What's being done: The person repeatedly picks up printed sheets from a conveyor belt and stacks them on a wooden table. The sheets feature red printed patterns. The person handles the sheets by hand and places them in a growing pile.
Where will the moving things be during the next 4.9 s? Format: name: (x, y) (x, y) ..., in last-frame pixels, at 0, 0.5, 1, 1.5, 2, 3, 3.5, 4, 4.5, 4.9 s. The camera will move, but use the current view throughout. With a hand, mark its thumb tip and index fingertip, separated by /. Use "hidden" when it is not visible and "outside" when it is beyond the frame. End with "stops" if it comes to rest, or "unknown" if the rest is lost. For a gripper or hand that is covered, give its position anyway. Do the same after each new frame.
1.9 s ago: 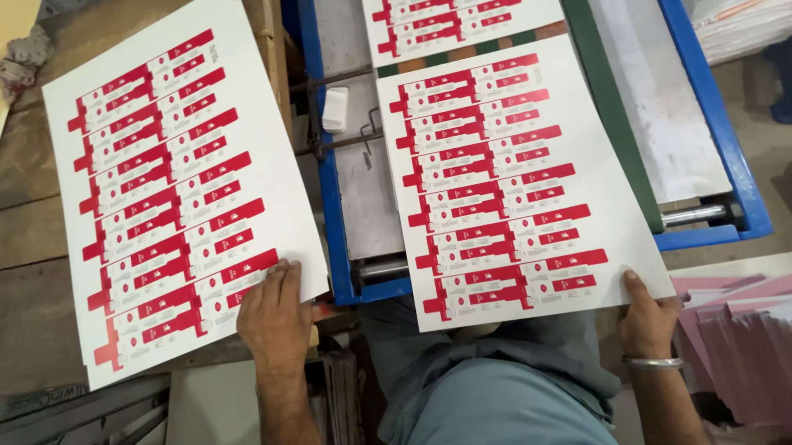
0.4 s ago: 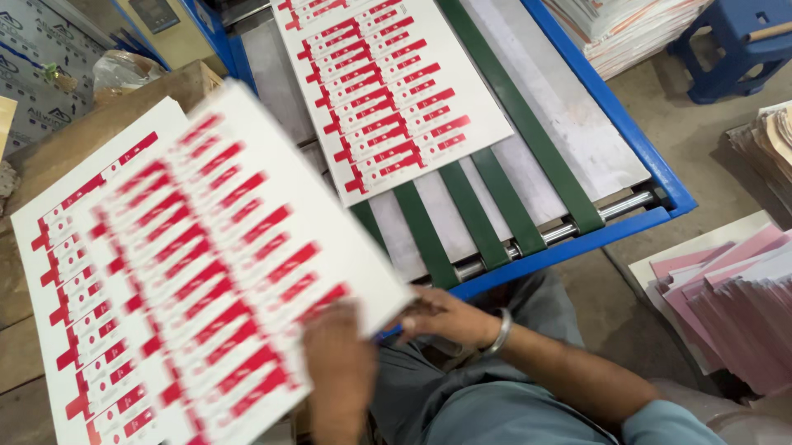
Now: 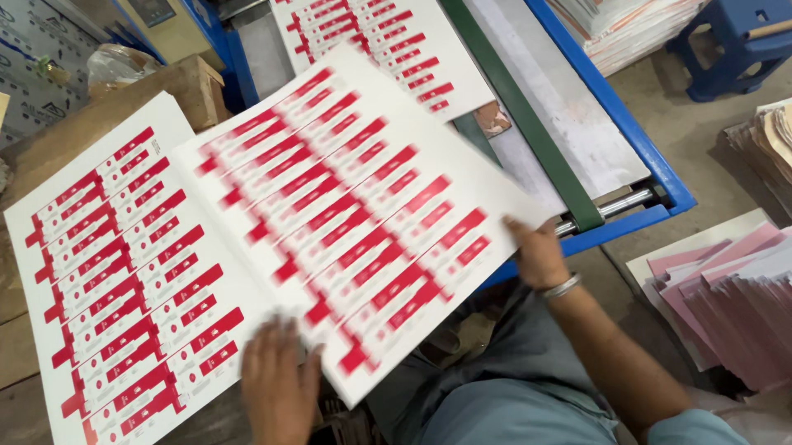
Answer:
white sheet with red print: (353, 216) (424, 209) (402, 165) (369, 121) (369, 121) (369, 121) hidden hidden hidden hidden
white sheet with red print: (136, 284) (136, 284) (136, 284) (114, 293) (264, 250) (425, 200) (417, 153) (329, 79) stops
white sheet with red print: hidden hidden hidden hidden (30, 351) (30, 351) (30, 351) (95, 317) (295, 239) (437, 173)
left hand: (318, 346)/(290, 319) (262, 346)/(252, 327) (273, 354)/(262, 328) (227, 361)/(215, 336) (415, 332)/(385, 295) (260, 352)/(254, 337) (280, 355)/(267, 327) (206, 369)/(193, 344) (358, 341)/(331, 312) (267, 348)/(253, 320)
right hand: (510, 221)/(505, 212) (575, 245)/(580, 225) (535, 188)/(548, 176) (517, 211)/(510, 205) (423, 284)/(413, 270) (560, 248)/(565, 230) (529, 201)/(523, 200) (479, 247)/(468, 236) (462, 264)/(454, 247) (557, 209)/(561, 194)

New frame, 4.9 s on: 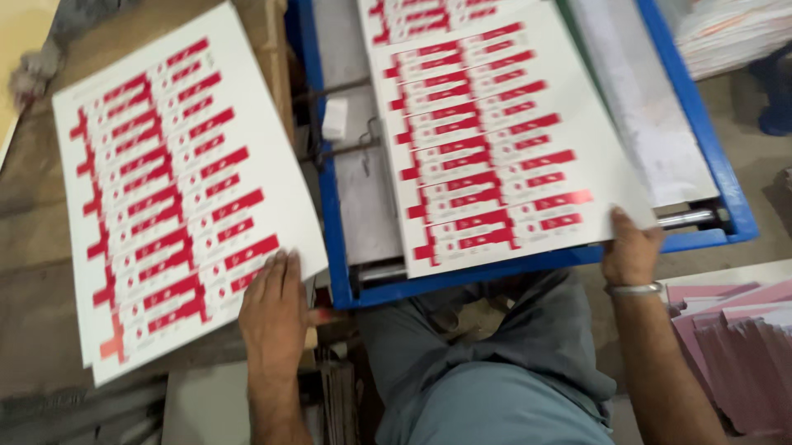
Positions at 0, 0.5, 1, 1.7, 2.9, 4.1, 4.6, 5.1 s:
white sheet with red print: (501, 146) (502, 166) (479, 124) (478, 72) (478, 72) hidden hidden hidden
white sheet with red print: (179, 204) (179, 204) (179, 204) (279, 150) (503, 180) (489, 44) stops
white sheet with red print: hidden hidden hidden hidden (159, 213) (167, 230) (361, 191) (511, 159)
left hand: (299, 283)/(291, 254) (297, 282)/(292, 266) (307, 302)/(298, 271) (378, 300)/(363, 265) (307, 307)/(283, 285) (262, 308)/(254, 280) (384, 306)/(367, 279) (296, 284)/(296, 255)
right hand: (616, 210)/(624, 196) (620, 248)/(624, 237) (584, 196)/(579, 195) (446, 281)/(427, 256) (593, 257)/(586, 254) (523, 232)/(509, 219) (508, 248)/(503, 229) (631, 229)/(641, 211)

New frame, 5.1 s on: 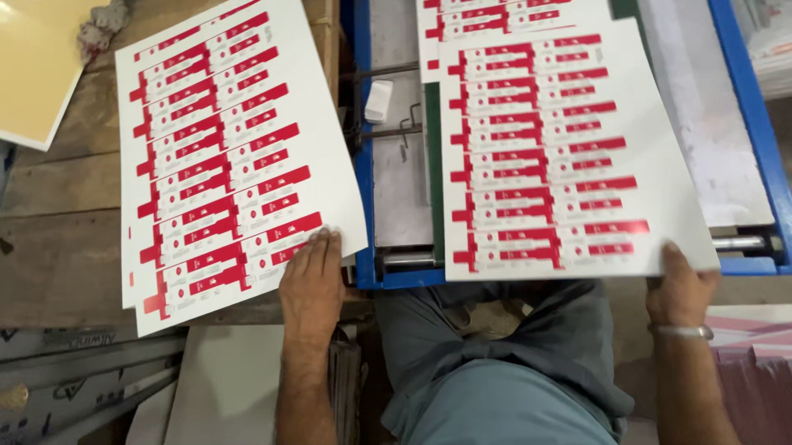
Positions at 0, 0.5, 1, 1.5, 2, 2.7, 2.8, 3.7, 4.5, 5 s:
white sheet with red print: (563, 155) (522, 151) (505, 76) (505, 76) (505, 76) (505, 76) (505, 76) hidden hidden hidden
white sheet with red print: (235, 167) (235, 167) (235, 167) (220, 187) (387, 162) (520, 169) (516, 161) (445, 85) stops
white sheet with red print: hidden hidden hidden hidden (197, 179) (197, 179) (197, 179) (170, 191) (332, 171) (532, 148)
left hand: (330, 261)/(333, 233) (332, 264)/(330, 253) (335, 283)/(323, 254) (306, 277)/(300, 249) (405, 285)/(385, 254) (328, 264)/(326, 242) (329, 266)/(323, 240) (291, 258)/(286, 232) (426, 281)/(409, 248) (318, 251)/(315, 229)
right hand: (668, 245)/(680, 228) (638, 236)/(657, 223) (611, 203)/(601, 201) (520, 249)/(504, 236) (557, 234)/(557, 218) (645, 266)/(659, 248) (642, 251)/(652, 239) (556, 230)/(543, 222) (512, 220)/(507, 204) (672, 240)/(683, 217)

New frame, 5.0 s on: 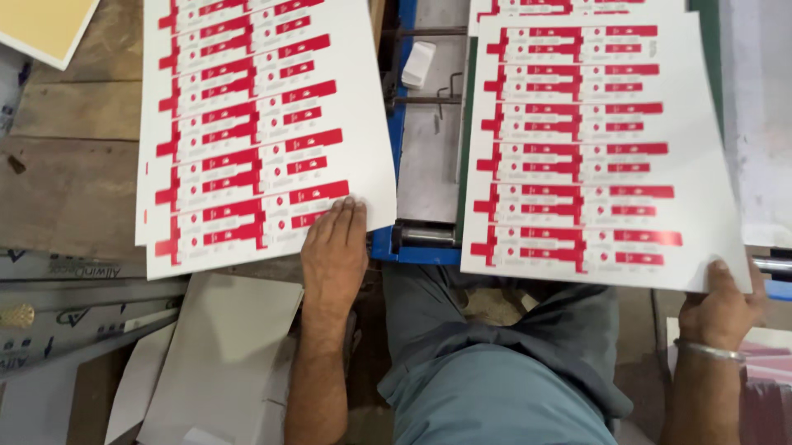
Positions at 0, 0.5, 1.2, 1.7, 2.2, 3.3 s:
white sheet with red print: (594, 148) (586, 125) (627, 39) (627, 39) (627, 39) hidden
white sheet with red print: (260, 124) (260, 124) (230, 108) (400, 143) (586, 150) (568, 90)
white sheet with red print: hidden hidden (458, 85) (458, 85) (458, 85) (163, 190)
left hand: (357, 224)/(358, 201) (358, 241)/(354, 211) (280, 224)/(265, 201) (423, 273)/(412, 235) (350, 244)/(340, 219) (319, 221)/(315, 192)
right hand: (717, 264)/(733, 243) (692, 221)/(709, 209) (615, 234)/(607, 220) (531, 218)/(525, 207) (699, 255)/(706, 244) (649, 225)/(639, 224)

